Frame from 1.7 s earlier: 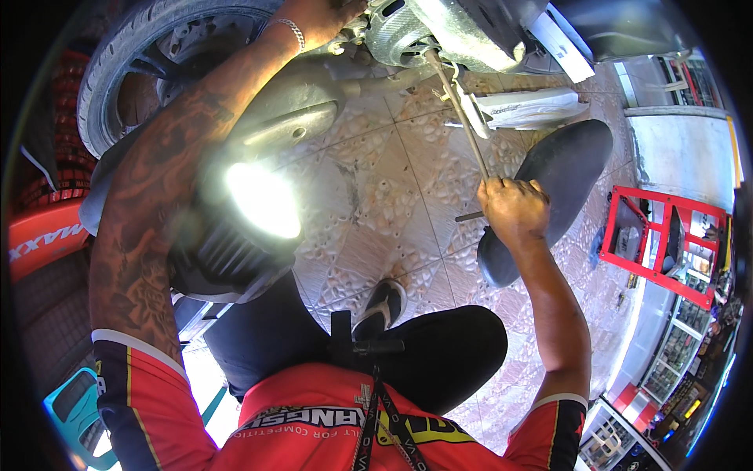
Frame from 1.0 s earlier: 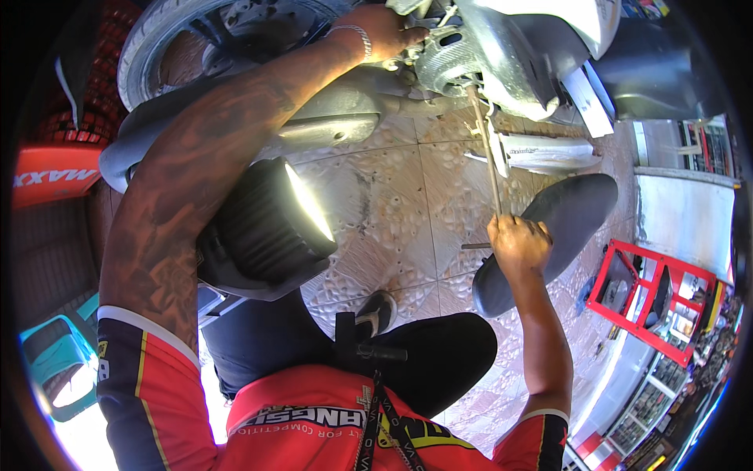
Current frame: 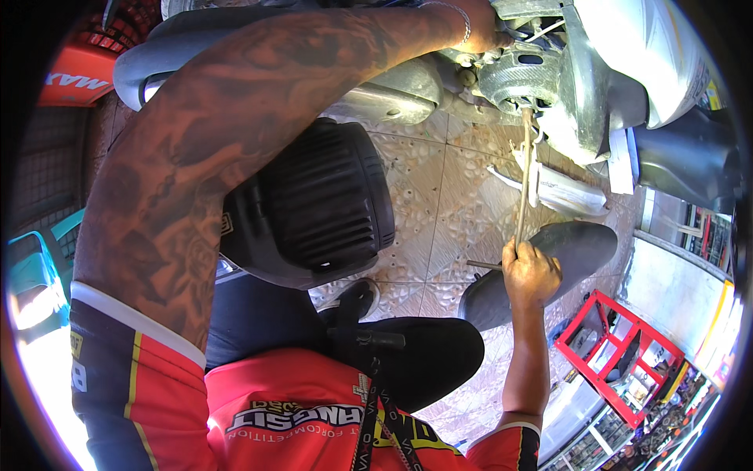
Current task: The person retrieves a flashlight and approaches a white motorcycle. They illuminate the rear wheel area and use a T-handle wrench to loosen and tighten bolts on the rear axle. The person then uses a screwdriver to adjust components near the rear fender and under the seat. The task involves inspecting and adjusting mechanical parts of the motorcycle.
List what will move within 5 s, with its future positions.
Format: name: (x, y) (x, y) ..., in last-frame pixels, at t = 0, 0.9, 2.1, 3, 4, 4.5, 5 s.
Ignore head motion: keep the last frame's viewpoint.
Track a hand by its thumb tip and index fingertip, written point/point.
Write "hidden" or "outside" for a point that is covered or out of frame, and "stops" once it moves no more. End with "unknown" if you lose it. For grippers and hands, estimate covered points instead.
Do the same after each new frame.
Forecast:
large black flashlight: (271, 218) (271, 218) (271, 218) (271, 218) (268, 210) (295, 217) (401, 240)
left hand: (472, 59)/(501, 36) (463, 57)/(501, 34) (467, 58)/(497, 34) (461, 53)/(499, 34) (458, 64)/(488, 47) (465, 62)/(477, 40) (511, 57)/(480, 45)
right hand: (517, 239)/(523, 258) (515, 240)/(521, 257) (513, 240)/(521, 260) (509, 238)/(519, 259) (306, 237)/(290, 216) (355, 232)/(343, 211) (504, 219)/(445, 176)

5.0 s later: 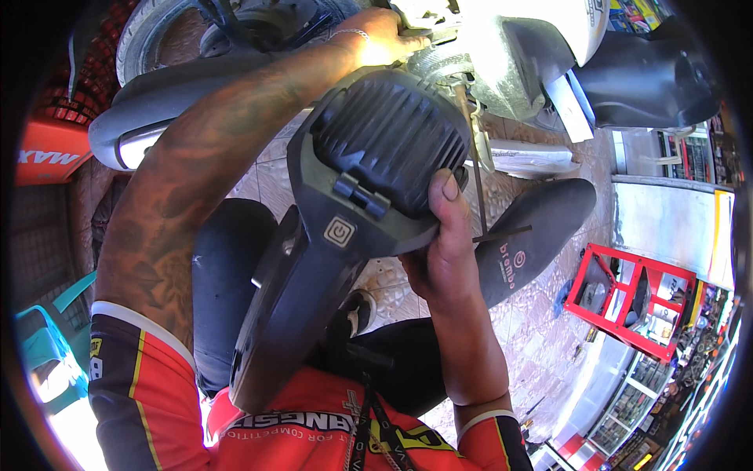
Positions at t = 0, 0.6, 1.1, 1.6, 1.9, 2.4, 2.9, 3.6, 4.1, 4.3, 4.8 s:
large black flashlight: (347, 218) (350, 213) (341, 213) (346, 200) (345, 197) (357, 179) (388, 296) hidden hidden hidden hidden
left hand: (429, 43)/(400, 42) (430, 40)/(397, 35) (426, 38)/(397, 38) (424, 41)/(390, 41) (427, 43)/(390, 40) (399, 55)/(381, 29) (530, 195)/(422, 144) unknown
right hand: (435, 176)/(381, 160) (437, 166)/(376, 158) (431, 166)/(370, 155) (435, 158)/(382, 148) (434, 163)/(389, 149) (392, 231)/(417, 181) (664, 454)/(662, 388) unknown

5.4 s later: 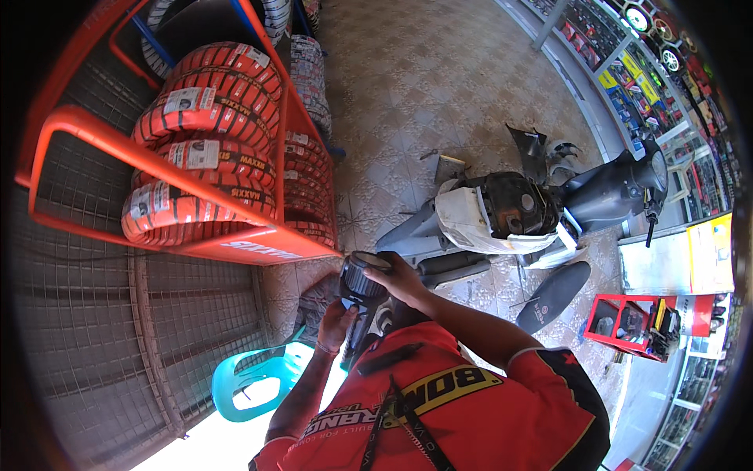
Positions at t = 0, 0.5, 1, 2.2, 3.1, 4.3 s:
large black flashlight: (360, 297) (335, 265) (351, 253) (403, 296) (611, 357) (660, 320)
left hand: (355, 309)/(355, 299) (322, 273)/(328, 272) (335, 257)/(340, 251) (389, 294)/(390, 294) (601, 355)/(599, 353) (581, 329)/(567, 310)
right hand: (365, 271)/(377, 260) (350, 205)/(349, 228) (362, 228)/(386, 224) (416, 321)/(416, 323) (602, 367)/(603, 369) (662, 324)/(661, 328)

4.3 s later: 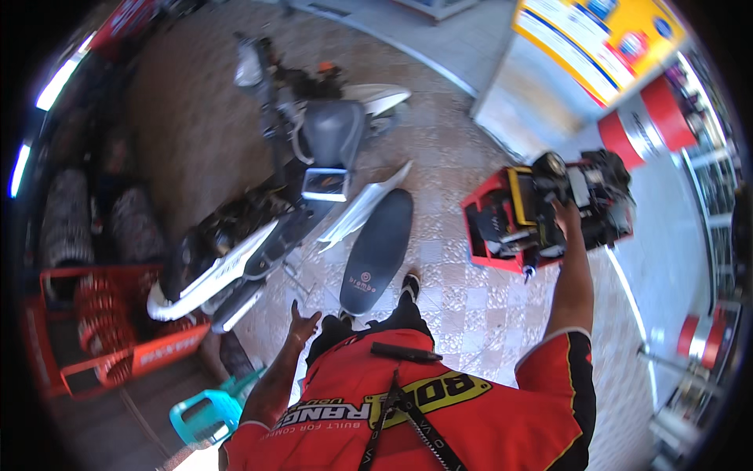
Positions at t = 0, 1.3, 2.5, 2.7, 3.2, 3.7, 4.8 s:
left hand: (319, 314)/(293, 301) (297, 345)/(276, 337) (305, 363)/(295, 351) (303, 358)/(298, 348) (305, 338)/(304, 338) (304, 336)/(302, 338) (341, 371)/(321, 374)
right hand: (554, 198)/(565, 201) (428, 334)/(437, 331) (299, 227)/(308, 227) (291, 189)/(299, 185) (289, 172)/(293, 166) (292, 167)/(298, 166) (302, 309)/(305, 311)

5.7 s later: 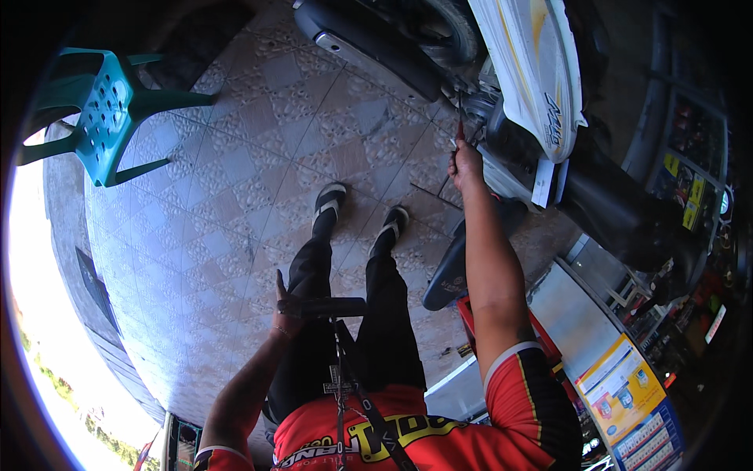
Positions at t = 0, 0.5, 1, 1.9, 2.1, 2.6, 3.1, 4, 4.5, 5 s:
red-handled screwdriver: (460, 130) (458, 131) (449, 127) (436, 130) (435, 120) (435, 104) (430, 110) (422, 119) (412, 150) (345, 217)
left hand: (317, 304)/(278, 271) (313, 301)/(281, 271) (301, 299)/(269, 268) (316, 301)/(308, 289) (315, 297)/(308, 285) (321, 295)/(281, 277) (331, 297)/(284, 273) (328, 299)/(281, 279) (328, 280)/(291, 267) (338, 257)/(335, 254)
right hand: (457, 139)/(455, 146) (455, 137)/(448, 149) (455, 122)/(449, 122) (433, 121)/(435, 124) (441, 112)/(435, 113) (448, 98)/(440, 97) (442, 98)/(433, 94) (443, 100)/(439, 98) (432, 131)/(429, 132) (379, 161)/(383, 160)

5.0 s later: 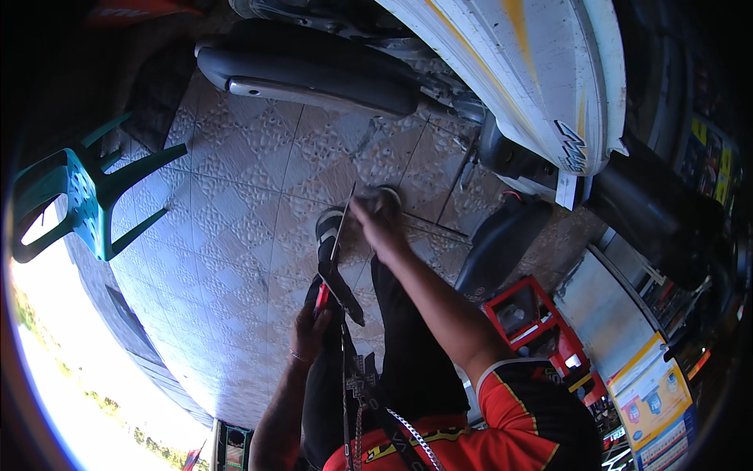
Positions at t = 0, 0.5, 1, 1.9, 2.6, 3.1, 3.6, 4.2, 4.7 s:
red-handled screwdriver: (331, 266) (340, 278) (336, 270) (285, 349) (331, 390) (415, 377) (403, 365) (401, 367) (413, 411)
small black part with brass needle tip: hidden hidden (427, 133) hidden hidden hidden outside outside outside
left hand: (327, 312)/(326, 307) (328, 326)/(326, 314) (326, 321)/(326, 310) (276, 386)/(275, 378) (314, 406)/(304, 397) (389, 390)/(371, 382) (414, 368)/(404, 360) (388, 373)/(372, 366) (400, 419)/(388, 405)
right hand: (356, 201)/(364, 194) (445, 90)/(437, 100) (423, 142)/(425, 137) unknown

